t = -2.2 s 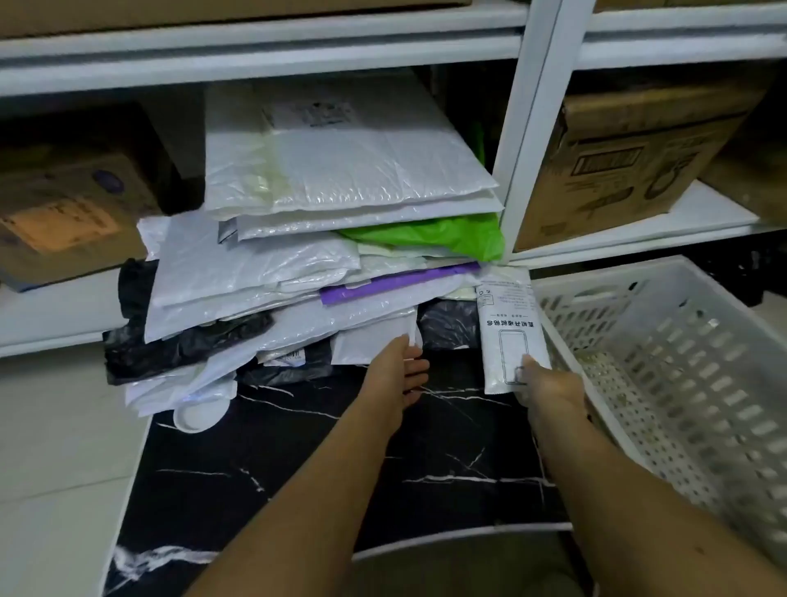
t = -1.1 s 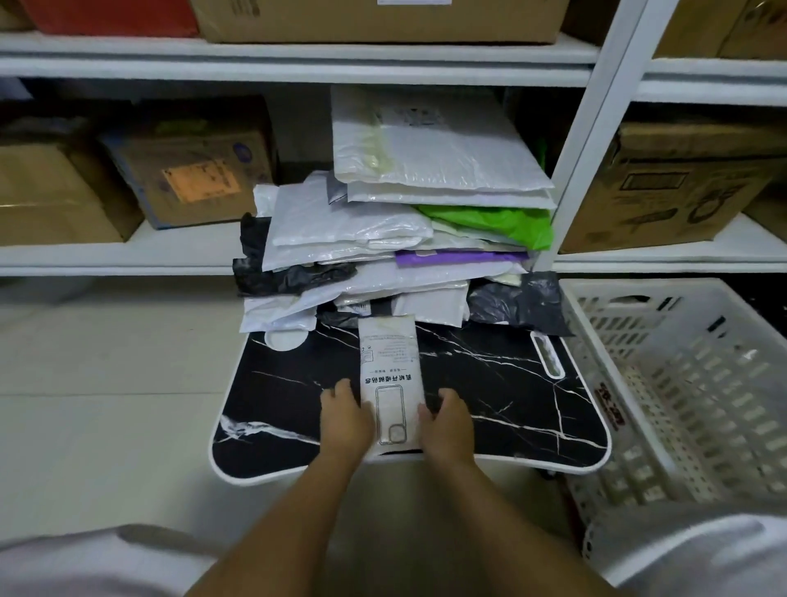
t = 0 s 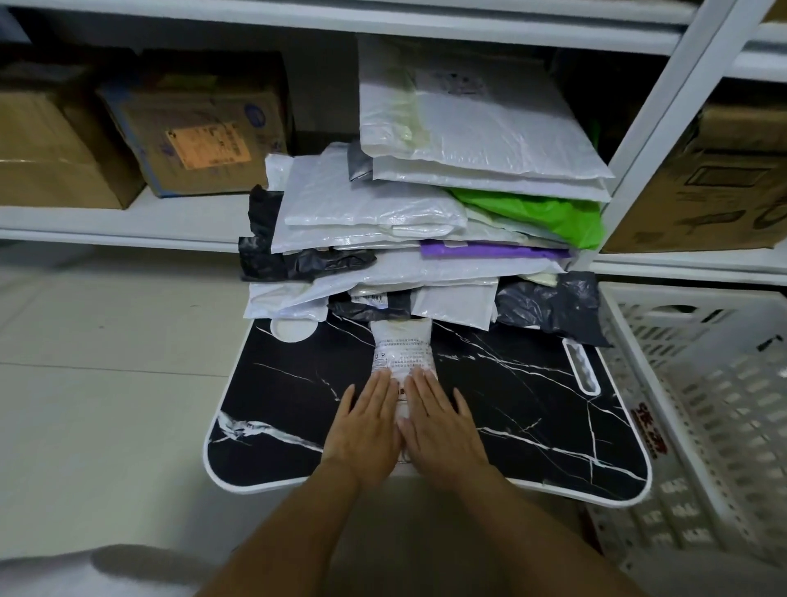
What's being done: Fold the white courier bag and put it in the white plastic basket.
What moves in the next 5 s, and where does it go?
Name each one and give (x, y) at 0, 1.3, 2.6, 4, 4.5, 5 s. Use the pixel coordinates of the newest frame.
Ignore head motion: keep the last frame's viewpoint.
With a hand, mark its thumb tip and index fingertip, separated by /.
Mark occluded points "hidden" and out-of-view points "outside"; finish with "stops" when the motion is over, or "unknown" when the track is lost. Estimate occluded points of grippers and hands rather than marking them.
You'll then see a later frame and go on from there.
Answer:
small white bag with phone case print: (402, 385) (407, 388) (406, 397) (734, 482) (635, 544) (670, 541)
left hand: (402, 421)/(396, 374) (397, 365)/(392, 333) (387, 405)/(376, 383) (707, 476)/(698, 461) unknown
right hand: (402, 415)/(407, 373) (402, 356)/(402, 331) (434, 391)/(462, 376) (715, 491)/(716, 501) (644, 533)/(651, 532) (671, 515)/(678, 517)

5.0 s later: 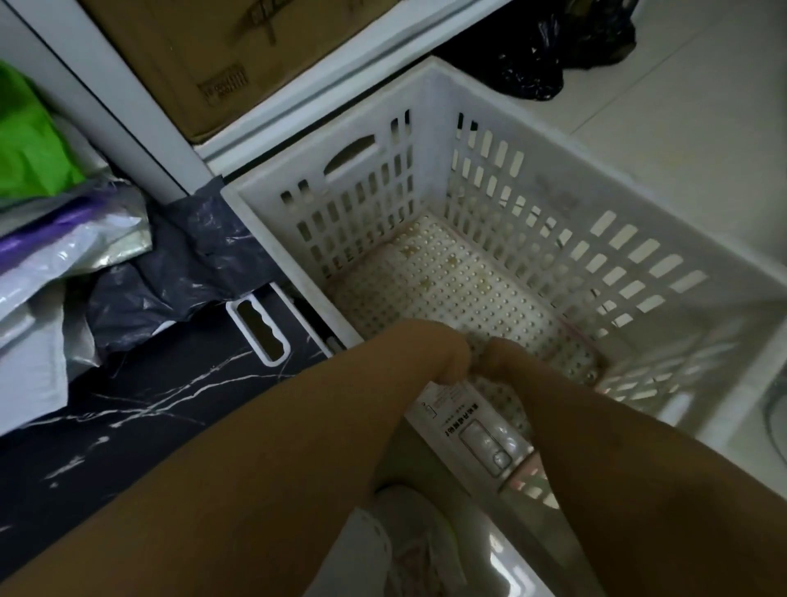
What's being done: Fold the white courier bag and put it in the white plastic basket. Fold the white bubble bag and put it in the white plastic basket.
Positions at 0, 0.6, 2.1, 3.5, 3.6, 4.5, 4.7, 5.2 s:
white bubble bag with label and yellow tape: outside outside (17, 257) (234, 493) (244, 485) (194, 406) (188, 406) (187, 410)
left hand: (450, 366)/(447, 359) (145, 274)/(154, 292) unknown
right hand: (471, 370)/(483, 359) (262, 236)/(295, 244) unknown

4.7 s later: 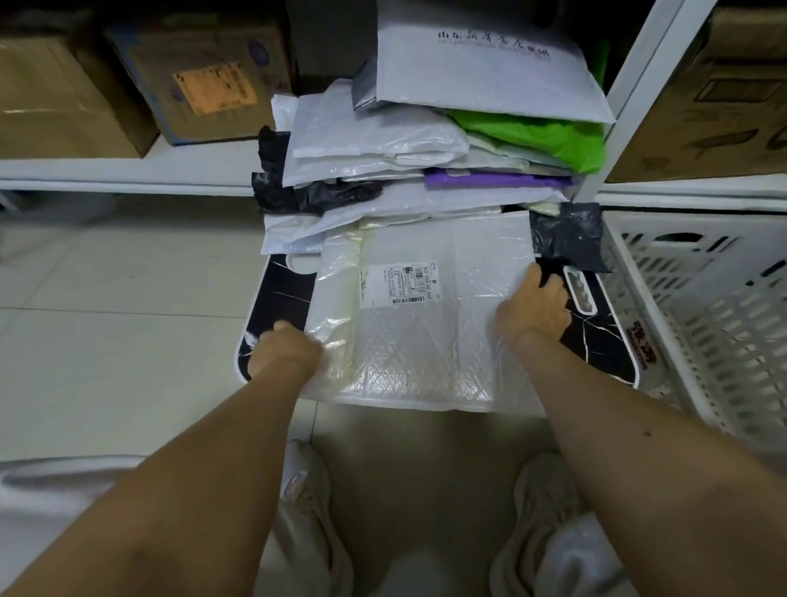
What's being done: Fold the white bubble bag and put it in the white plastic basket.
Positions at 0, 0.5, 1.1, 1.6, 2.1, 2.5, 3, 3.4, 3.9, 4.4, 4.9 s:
left hand: (309, 341)/(285, 337) (406, 347)/(394, 307) (400, 311)/(396, 283) (397, 299)/(390, 291) (407, 288)/(392, 260) (415, 273)/(401, 246) (388, 277)/(380, 246) (390, 333)/(371, 295) (391, 361)/(382, 330) (397, 330)/(392, 299) (330, 324)/(306, 320)
right hand: (510, 305)/(535, 268) (423, 363)/(436, 332) (413, 315)/(419, 299) (420, 308)/(426, 301) (422, 297)/(432, 273) (422, 273)/(438, 248) (445, 281)/(451, 246) (409, 339)/(430, 308) (403, 376)/(414, 357) (405, 337)/(409, 311) (518, 329)/(547, 324)

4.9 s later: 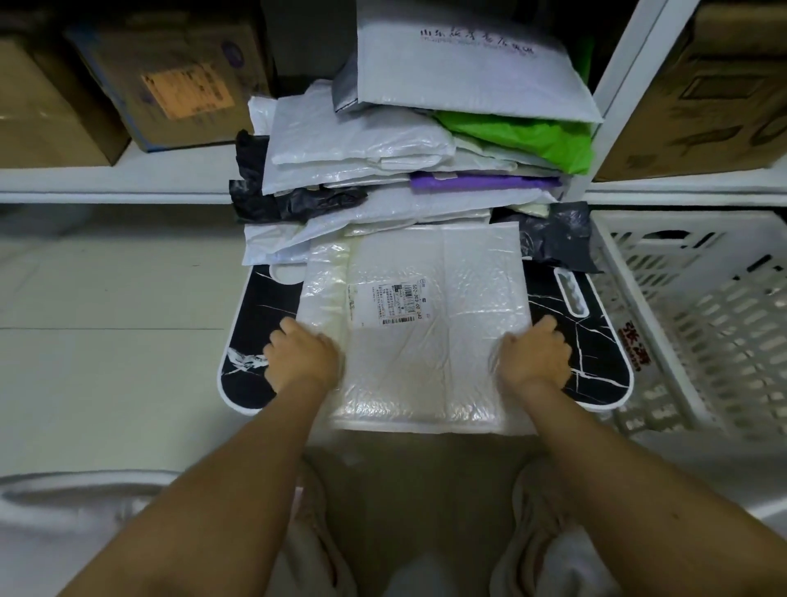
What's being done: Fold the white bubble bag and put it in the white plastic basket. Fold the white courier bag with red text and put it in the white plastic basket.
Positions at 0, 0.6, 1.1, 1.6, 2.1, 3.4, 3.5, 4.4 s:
white bubble bag with label and yellow tape: (418, 326) (464, 372) outside outside (688, 359) (711, 365) stops
left hand: (317, 336)/(292, 332) (374, 364)/(372, 363) (603, 254)/(588, 254) (724, 316)/(723, 326) (642, 360)/(627, 356) (677, 271)/(668, 267) (651, 239)/(645, 228) (386, 81)/(380, 74)
right hand: (511, 335)/(540, 328) (554, 323)/(547, 313) outside outside (737, 371)/(731, 363) (722, 273)/(710, 289) (711, 239)/(701, 262) (490, 89)/(461, 127)

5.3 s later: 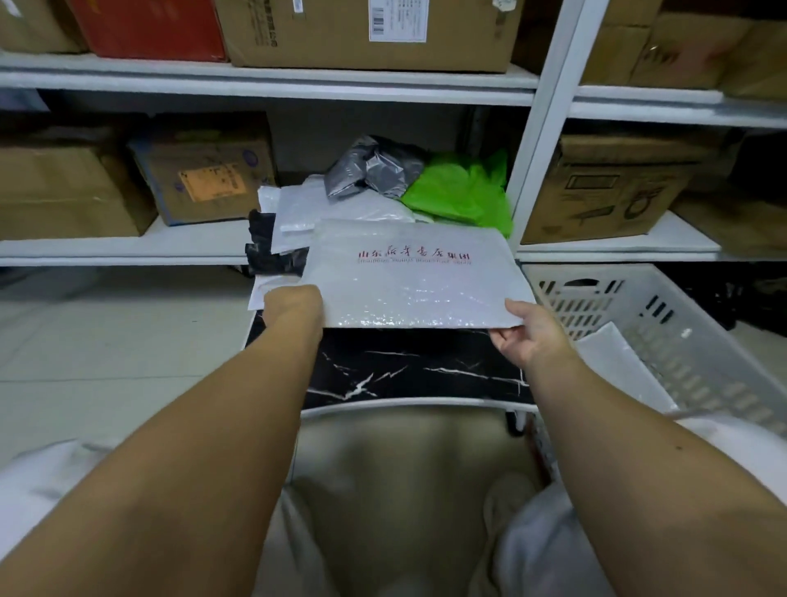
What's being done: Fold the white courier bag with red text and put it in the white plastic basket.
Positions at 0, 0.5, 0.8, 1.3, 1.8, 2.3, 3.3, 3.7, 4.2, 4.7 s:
white courier bag with red text: (412, 275) (410, 346) (407, 344) (401, 340) (401, 342) (400, 347) (398, 349) (402, 354) stops
right hand: (497, 304)/(501, 293) (486, 366)/(490, 357) unknown

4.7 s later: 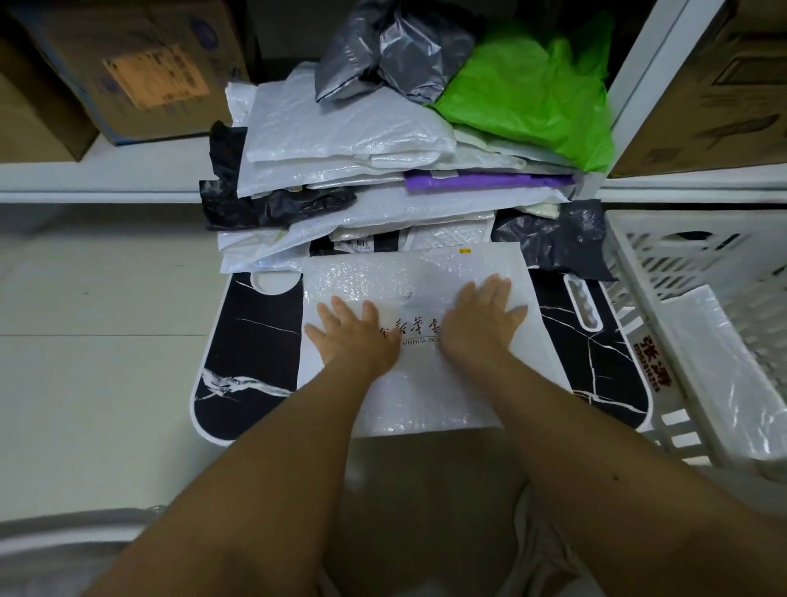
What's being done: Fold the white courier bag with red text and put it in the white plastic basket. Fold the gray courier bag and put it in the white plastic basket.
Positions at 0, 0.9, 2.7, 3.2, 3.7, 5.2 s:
white courier bag with red text: (424, 336) (426, 338) outside (754, 389) (694, 419) hidden
left hand: (396, 325)/(364, 298) (376, 337)/(340, 313) (763, 229)/(744, 231) unknown
right hand: (450, 304)/(471, 273) (406, 335)/(410, 316) outside unknown

